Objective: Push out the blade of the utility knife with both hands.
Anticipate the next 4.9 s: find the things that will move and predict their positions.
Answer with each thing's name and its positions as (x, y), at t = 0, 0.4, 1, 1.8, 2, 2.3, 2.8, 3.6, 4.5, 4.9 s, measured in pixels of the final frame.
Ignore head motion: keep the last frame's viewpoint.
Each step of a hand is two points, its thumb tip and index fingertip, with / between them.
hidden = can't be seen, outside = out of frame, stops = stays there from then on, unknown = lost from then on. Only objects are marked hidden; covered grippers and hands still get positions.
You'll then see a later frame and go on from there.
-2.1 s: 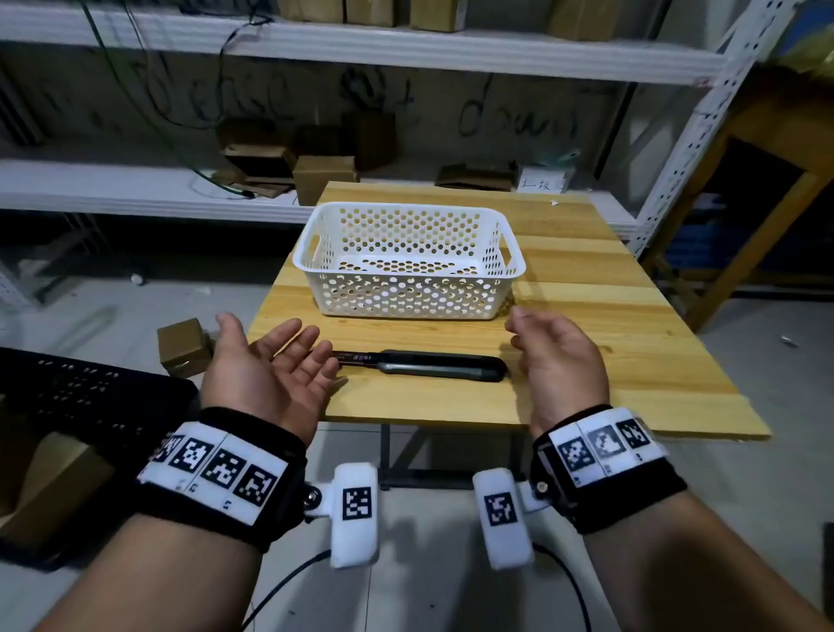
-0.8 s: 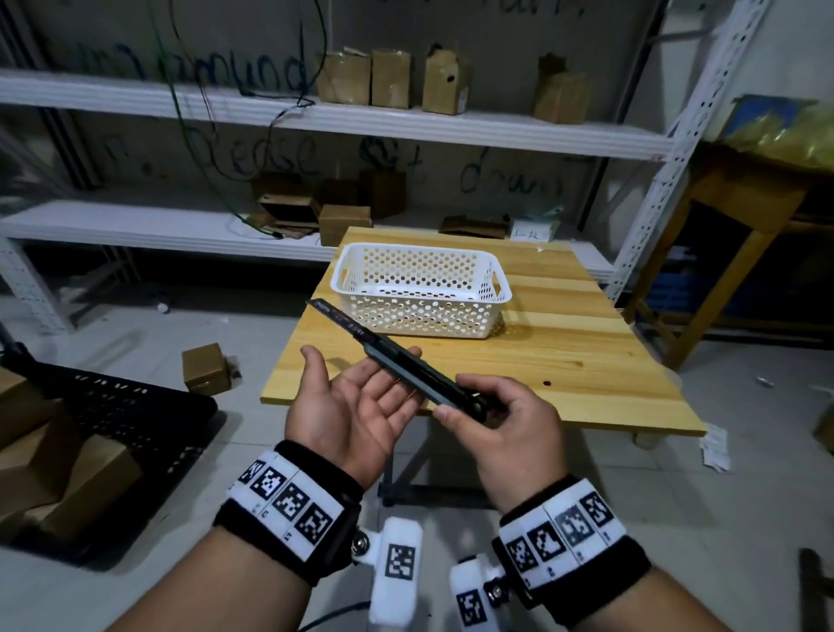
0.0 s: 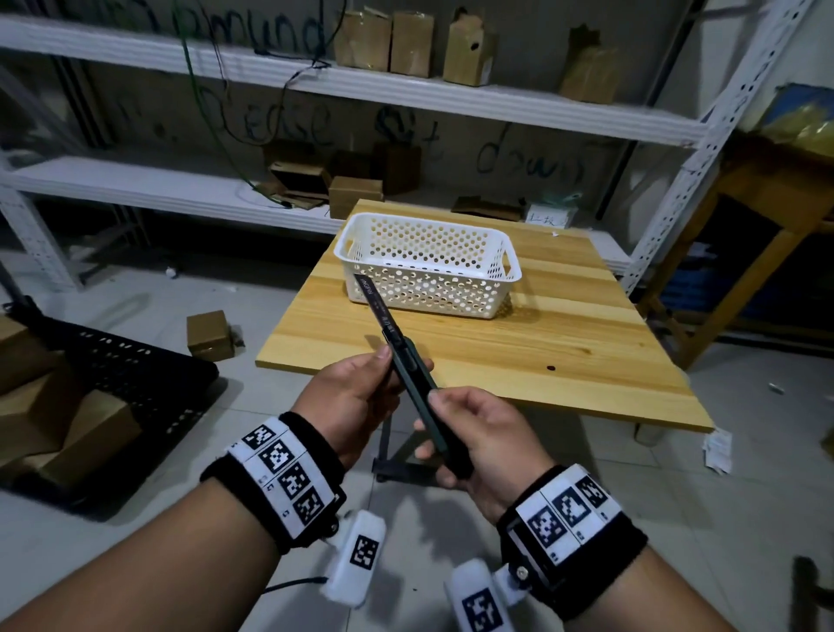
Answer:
dark utility knife: (427, 401) (453, 417) (459, 418) (452, 415) (451, 416) (449, 416) (445, 419) (445, 421) (439, 416) (436, 416)
left hand: (387, 349)/(419, 366) (432, 353)/(448, 375) (428, 368)/(447, 375) (428, 358)/(447, 373) (422, 361)/(447, 371) (421, 358)/(445, 369) (423, 357)/(449, 368) (418, 361)/(443, 371) (409, 359)/(435, 374) (407, 359)/(435, 375)
right hand: (432, 396)/(429, 400) (466, 367)/(438, 443) (455, 371)/(457, 451) (451, 377)/(445, 444) (450, 376)/(447, 444) (456, 373)/(439, 446) (445, 380)/(439, 444) (444, 386)/(434, 441) (438, 394)/(426, 441) (436, 397)/(425, 440)

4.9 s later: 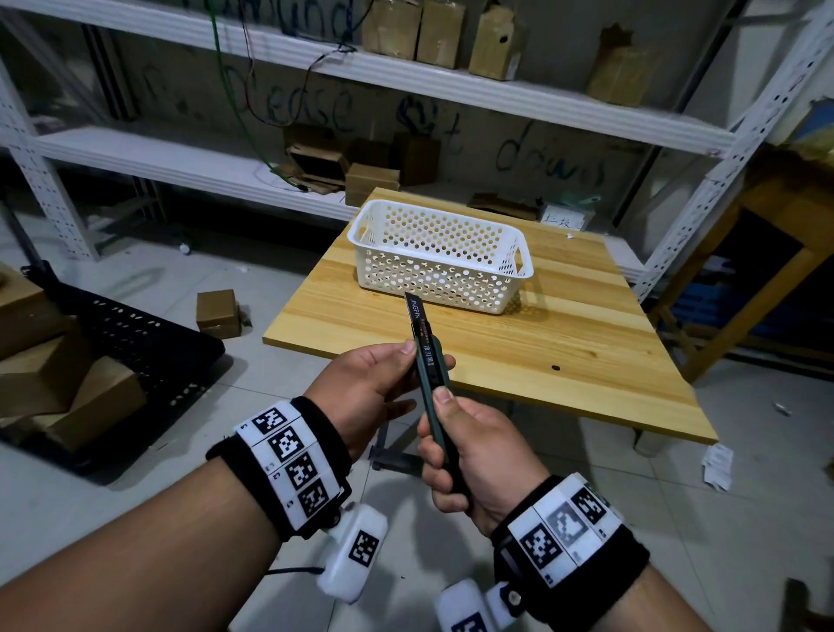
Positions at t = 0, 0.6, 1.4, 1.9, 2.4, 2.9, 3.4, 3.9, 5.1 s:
left hand: (412, 345)/(439, 363) (412, 347)/(439, 360) (422, 344)/(446, 356) (414, 345)/(442, 356) (412, 346)/(438, 359) (407, 336)/(434, 345) (397, 335)/(428, 341) (398, 337)/(424, 342) (393, 336)/(419, 342)
right hand: (439, 385)/(424, 427) (436, 389)/(421, 424) (439, 379)/(428, 422) (431, 387)/(423, 422) (430, 392)/(418, 420) (439, 382)/(428, 416) (433, 384)/(425, 416) (433, 389)/(421, 414) (428, 399)/(412, 407)

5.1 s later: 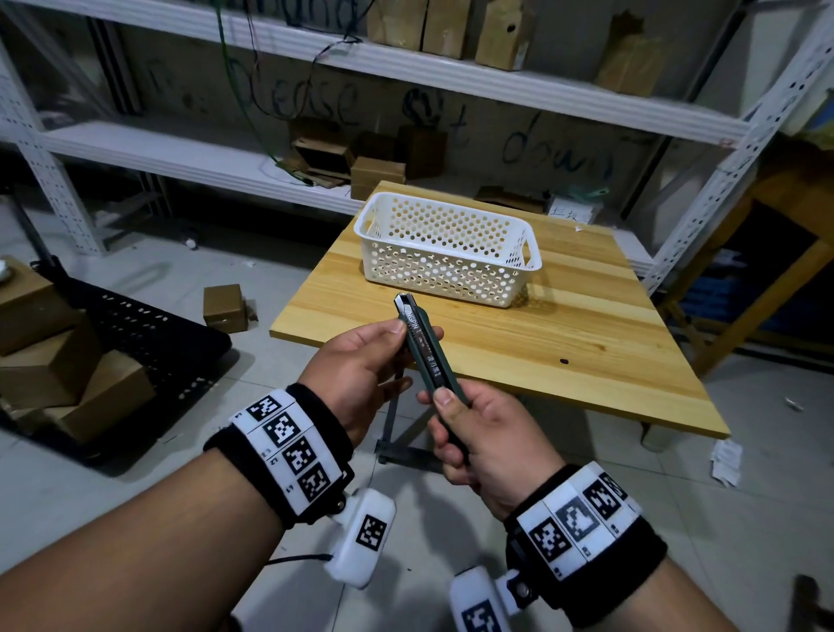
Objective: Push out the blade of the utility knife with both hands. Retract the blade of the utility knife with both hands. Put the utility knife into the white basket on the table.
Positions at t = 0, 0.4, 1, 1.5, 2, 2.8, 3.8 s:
dark utility knife: (440, 381) (439, 379) (434, 334) (439, 336) (443, 332) (464, 215) (452, 273)
left hand: (400, 328)/(427, 334) (400, 328)/(423, 333) (381, 324)/(372, 296) (388, 335)/(381, 308) (386, 332)/(381, 306) (425, 228)/(425, 202) (421, 259)/(413, 263)
right hand: (436, 391)/(420, 399) (435, 395)/(419, 396) (478, 364)/(491, 342) (496, 358)/(503, 332) (499, 359)/(507, 331) (507, 226)/(516, 215) (485, 277)/(498, 270)

